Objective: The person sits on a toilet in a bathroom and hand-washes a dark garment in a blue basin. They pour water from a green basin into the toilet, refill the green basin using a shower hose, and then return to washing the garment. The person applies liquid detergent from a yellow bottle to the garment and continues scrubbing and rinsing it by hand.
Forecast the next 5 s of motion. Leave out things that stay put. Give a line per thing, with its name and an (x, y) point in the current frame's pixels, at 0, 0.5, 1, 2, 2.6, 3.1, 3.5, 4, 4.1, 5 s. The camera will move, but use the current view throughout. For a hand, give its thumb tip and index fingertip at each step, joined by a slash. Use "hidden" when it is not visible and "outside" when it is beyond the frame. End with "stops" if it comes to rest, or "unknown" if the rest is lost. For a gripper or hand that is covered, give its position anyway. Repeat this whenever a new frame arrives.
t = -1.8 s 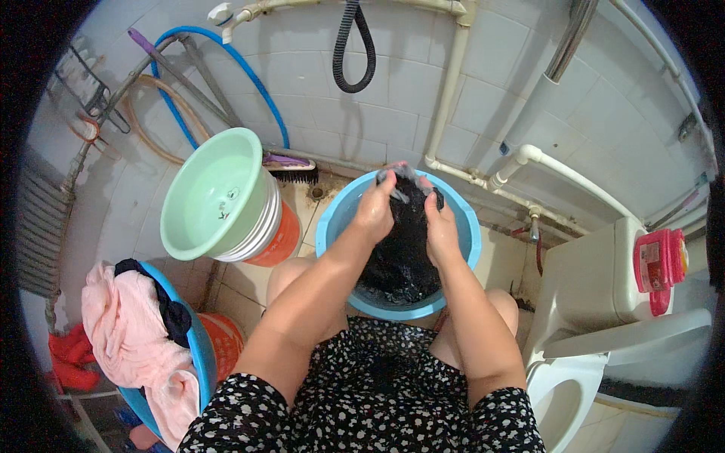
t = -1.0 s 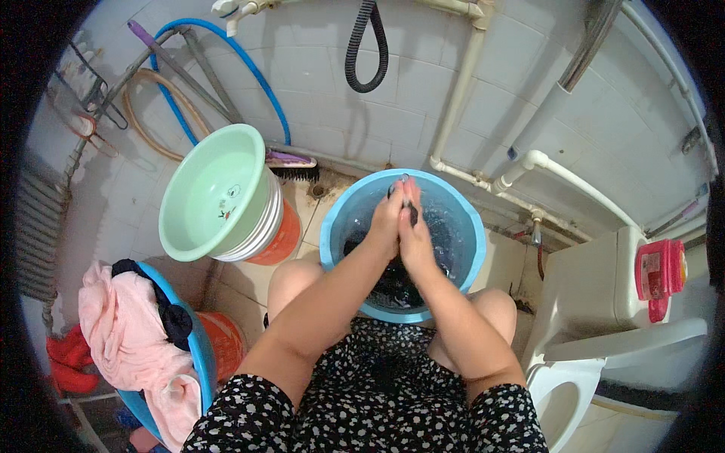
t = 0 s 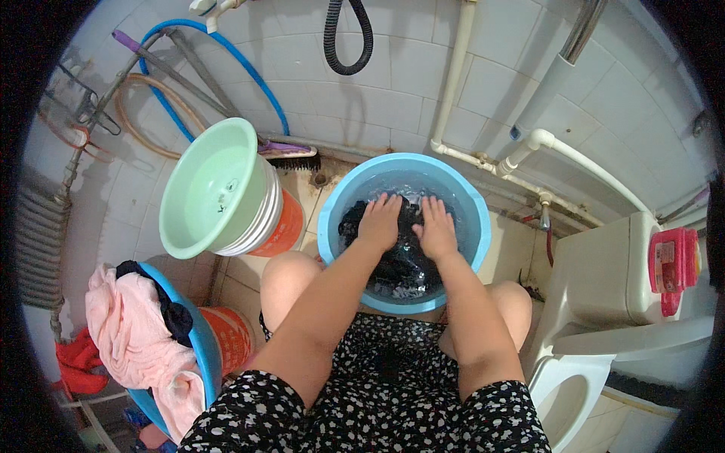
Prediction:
black garment with gray trim: (402, 245) (408, 244) (419, 255) (413, 218) (404, 244) (399, 229) (399, 229) (404, 245) (408, 236) (408, 247)
left hand: (393, 219)/(398, 197) (401, 195)/(397, 188) (420, 197)/(435, 189) (369, 149)/(394, 150) (391, 227)/(397, 204) (389, 175)/(390, 164) (370, 167)/(366, 150) (393, 220)/(394, 211) (392, 183)/(392, 175) (410, 186)/(418, 180)
right hand: (416, 226)/(425, 198) (431, 204)/(430, 198) (431, 182)/(440, 159) (482, 164)/(464, 166) (415, 239)/(434, 200) (409, 238)/(430, 200) (432, 218)/(441, 201) (430, 233)/(423, 215) (435, 210)/(432, 192) (426, 200)/(431, 168)

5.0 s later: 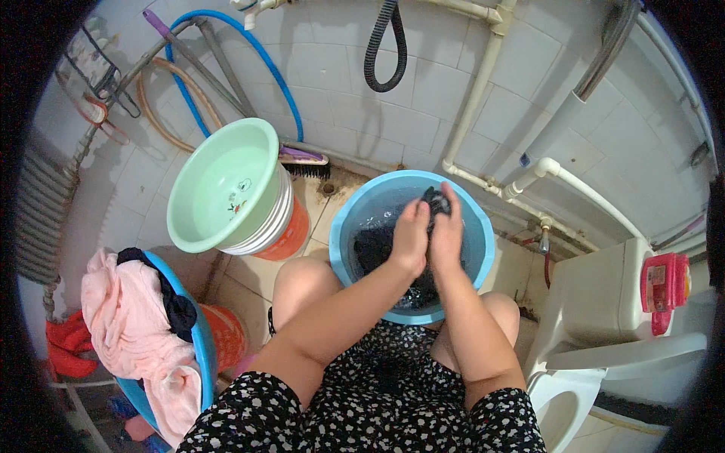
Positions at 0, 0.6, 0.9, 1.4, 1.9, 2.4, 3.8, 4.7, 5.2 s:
black garment with gray trim: (417, 260) (422, 260) (432, 251) (415, 245) (425, 264) (427, 244) (422, 248) (404, 261) (416, 252)
left hand: (424, 203)/(431, 197) (444, 200)/(430, 169) (447, 208)/(451, 194) (414, 197)/(431, 187) (428, 211)/(437, 202) (423, 201)/(427, 197) (419, 197)/(433, 197) (398, 251)/(405, 224) (409, 203)/(407, 194)
right hand: (437, 217)/(444, 187) (439, 218)/(436, 198) (464, 208)/(456, 182) (425, 221)/(437, 183) (435, 202)/(443, 181) (469, 197)/(471, 190) (440, 193)/(440, 183) (411, 250)/(417, 225) (438, 210)/(435, 204)

